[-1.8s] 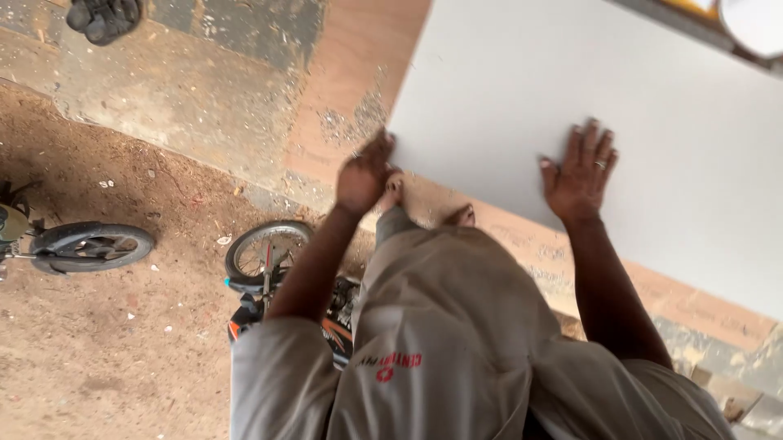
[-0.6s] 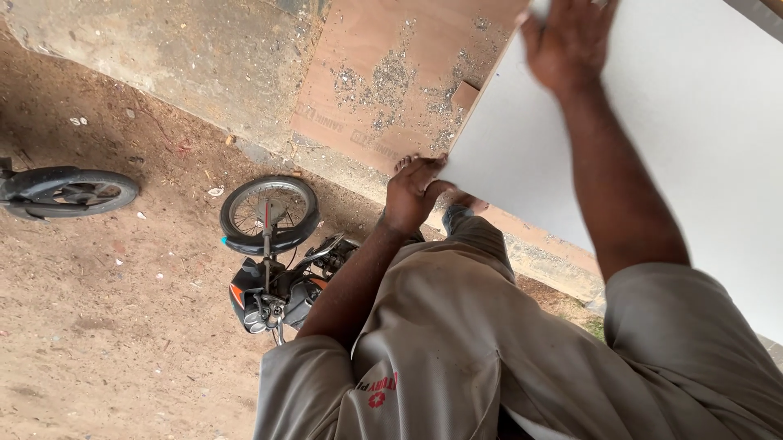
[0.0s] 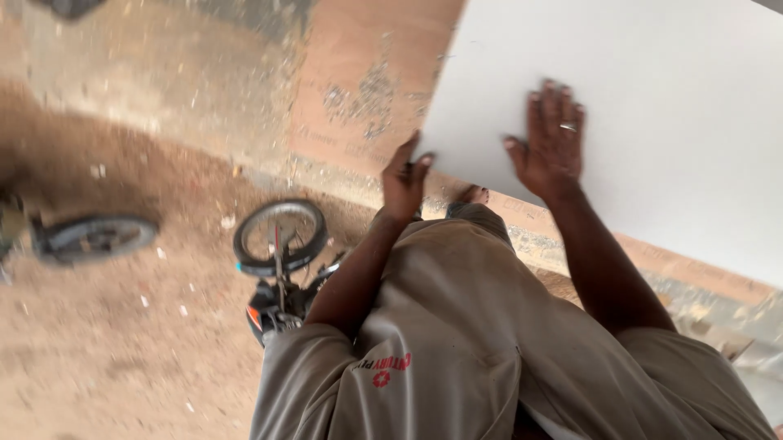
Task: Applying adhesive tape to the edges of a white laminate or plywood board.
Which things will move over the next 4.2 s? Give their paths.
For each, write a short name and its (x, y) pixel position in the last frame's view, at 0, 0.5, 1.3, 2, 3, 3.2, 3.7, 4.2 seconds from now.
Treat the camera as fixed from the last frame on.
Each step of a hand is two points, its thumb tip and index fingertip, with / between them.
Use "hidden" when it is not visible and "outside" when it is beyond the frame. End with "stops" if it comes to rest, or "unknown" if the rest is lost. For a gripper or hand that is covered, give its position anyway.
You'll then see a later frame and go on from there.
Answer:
large white laminate board: (636, 128) (604, 119) (652, 227) (671, 191) (745, 220) (692, 207) (674, 218) (680, 217)
left hand: (425, 157)/(418, 134) (397, 148)/(377, 122) (709, 165)/(731, 120) (667, 138)/(675, 87) (532, 229)/(498, 193) (509, 232)/(485, 199) (485, 229)/(459, 209) (478, 224)/(465, 205)
right hand: (506, 136)/(539, 92) (630, 200)/(671, 184) (695, 306)/(662, 297) (666, 272)/(637, 269) (607, 228)/(642, 195) (694, 195)/(743, 178) (628, 113)/(679, 78) (522, 86)/(547, 42)

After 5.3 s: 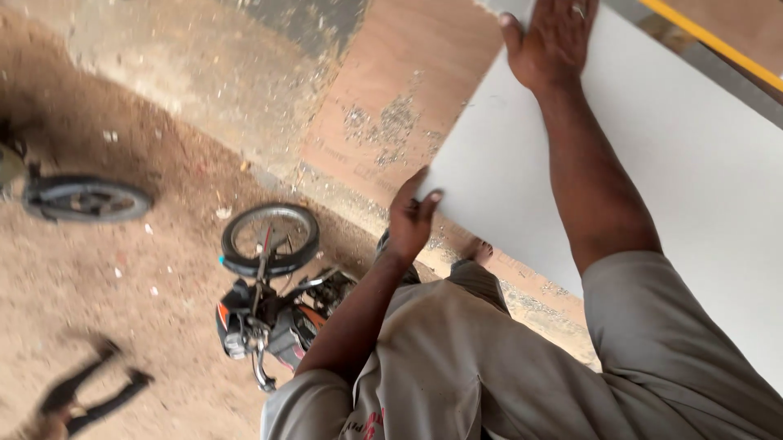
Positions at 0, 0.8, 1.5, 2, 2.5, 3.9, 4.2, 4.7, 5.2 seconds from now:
large white laminate board: (673, 214) (640, 230) (637, 206) (641, 213) (618, 223) (589, 186) (620, 203) (603, 252) (573, 270)
left hand: (434, 191)/(427, 167) (428, 175)/(420, 155) (406, 153)/(404, 138) (433, 169)/(427, 152) (429, 186)/(435, 180) (411, 167)/(414, 164) (442, 172)/(429, 162) (408, 207)/(394, 188) (381, 211)/(340, 178)
right hand: (504, 17)/outside (585, 210)/(641, 192) (534, 212)/(576, 183) (511, 192)/(547, 153) (473, 214)/(495, 174) (623, 258)/(673, 240) (592, 245)/(636, 229) (578, 280)/(606, 265) (600, 317)/(629, 310)

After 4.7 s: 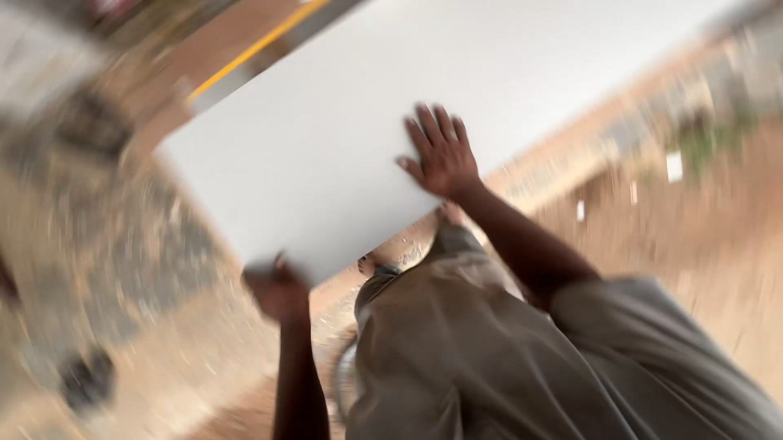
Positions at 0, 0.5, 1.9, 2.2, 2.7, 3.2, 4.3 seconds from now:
large white laminate board: (404, 110) (410, 145) (385, 124) (294, 155) (268, 203) (246, 204) (203, 174)
left hand: (283, 261)/(264, 263) (263, 291)/(221, 309) (314, 248)/(269, 246) (272, 298)/(239, 297) (266, 318)/(227, 313) (263, 315)/(231, 311) (226, 310)/(204, 309)
right hand: (399, 158)/(410, 118) (453, 149)/(474, 110) (472, 86)/(471, 41) (351, 157)/(340, 113) (111, 212)/(73, 174) (147, 250)/(108, 204) (142, 274)/(90, 235)

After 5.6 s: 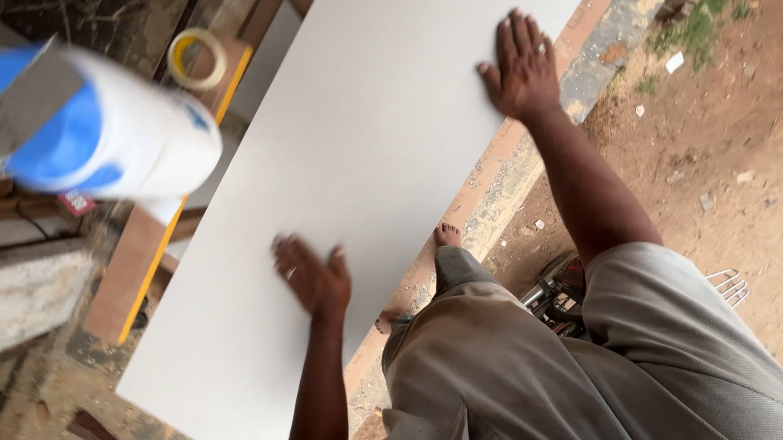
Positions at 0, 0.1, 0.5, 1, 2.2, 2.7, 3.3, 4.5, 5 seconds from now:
large white laminate board: (349, 183) (354, 171) (366, 155) (371, 124) (345, 118) (312, 158) (312, 152) stops
left hand: (337, 248)/(289, 237) (364, 211)/(314, 192) (399, 71)/(345, 38) outside outside (543, 10)/outside outside (481, 203)/(452, 173) (375, 123)/(328, 116)
right hand: (479, 62)/(507, 16) (503, 25)/outside outside outside (583, 33)/(595, 32) (551, 52)/(567, 38) (556, 36)/(568, 31) unknown

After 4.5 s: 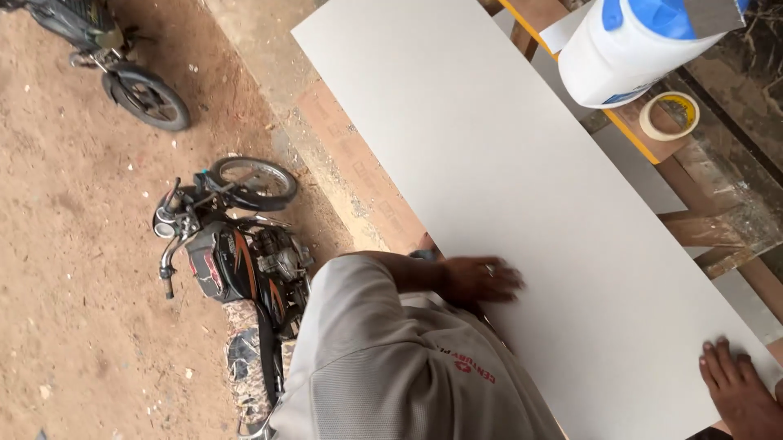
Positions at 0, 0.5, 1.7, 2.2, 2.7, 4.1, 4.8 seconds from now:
masking tape roll with yellow core: (669, 116) (669, 116) (669, 116) outside hidden (480, 161) (489, 254)
left hand: (491, 321)/(524, 300) (599, 245)/(618, 197) (758, 222)/outside (416, 100)/(381, 78) (410, 45)/(406, 45) (511, 37)/outside (476, 157)/(499, 160)

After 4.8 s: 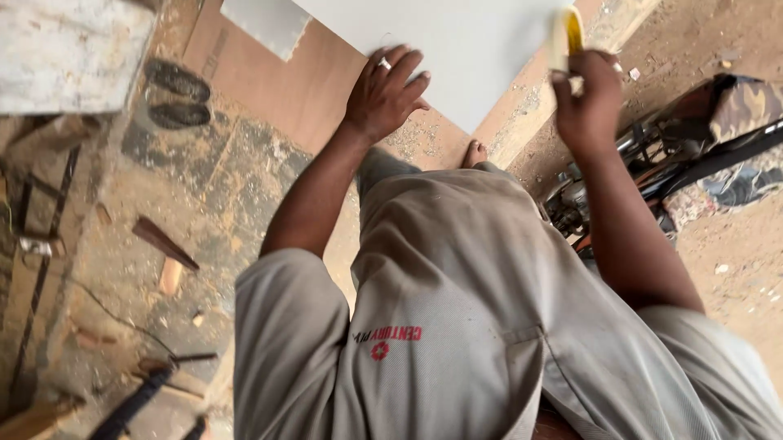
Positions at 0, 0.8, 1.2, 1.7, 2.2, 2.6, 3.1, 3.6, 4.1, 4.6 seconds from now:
masking tape roll with yellow core: (566, 43) (538, 113) (564, 102) (534, 118) (525, 74) (524, 74) (505, 87) (475, 119) (443, 157) (492, 79)
left hand: (427, 105)/(425, 75) (515, 133)/(527, 110) (528, 115)/(534, 97) (505, 106)/(504, 99) (525, 28)/(522, 24) (534, 41)/outside (537, 33)/(519, 10) (492, 77)/(511, 56) (478, 69)/(515, 59) (522, 19)/(504, 13)
right hand: (555, 70)/(561, 72) (522, 145)/(537, 124) (519, 133)/(550, 124) (504, 138)/(535, 121) (514, 85)/(533, 80) (511, 87)/(529, 81) (510, 67)/(508, 67) (484, 101)/(481, 96) (449, 136)/(445, 141) (511, 65)/(501, 64)

